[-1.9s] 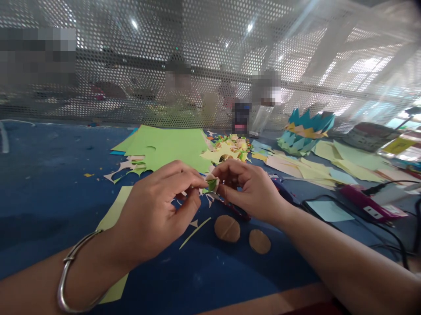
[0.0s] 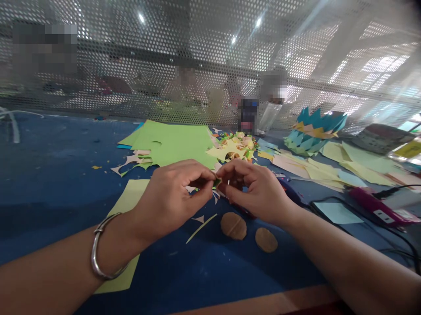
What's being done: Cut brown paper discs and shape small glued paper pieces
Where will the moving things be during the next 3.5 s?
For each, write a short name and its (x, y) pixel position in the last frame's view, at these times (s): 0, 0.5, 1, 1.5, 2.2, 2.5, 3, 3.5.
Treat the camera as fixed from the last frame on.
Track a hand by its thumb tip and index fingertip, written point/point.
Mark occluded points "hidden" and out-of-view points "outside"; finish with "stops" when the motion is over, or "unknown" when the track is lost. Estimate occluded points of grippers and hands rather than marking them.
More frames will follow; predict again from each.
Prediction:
left hand: (209, 183)/(217, 187) (209, 185)/(214, 185) (207, 187)/(213, 187) (206, 191)/(211, 194) (207, 191)/(214, 196) (206, 191)/(212, 196) (205, 189)/(210, 197) (204, 180)/(205, 186)
right hand: (220, 188)/(218, 183) (221, 188)/(219, 185) (223, 188)/(218, 189) (219, 190)/(218, 193) (221, 190)/(218, 194) (220, 190)/(217, 195) (221, 190)/(223, 202) (224, 177)/(222, 185)

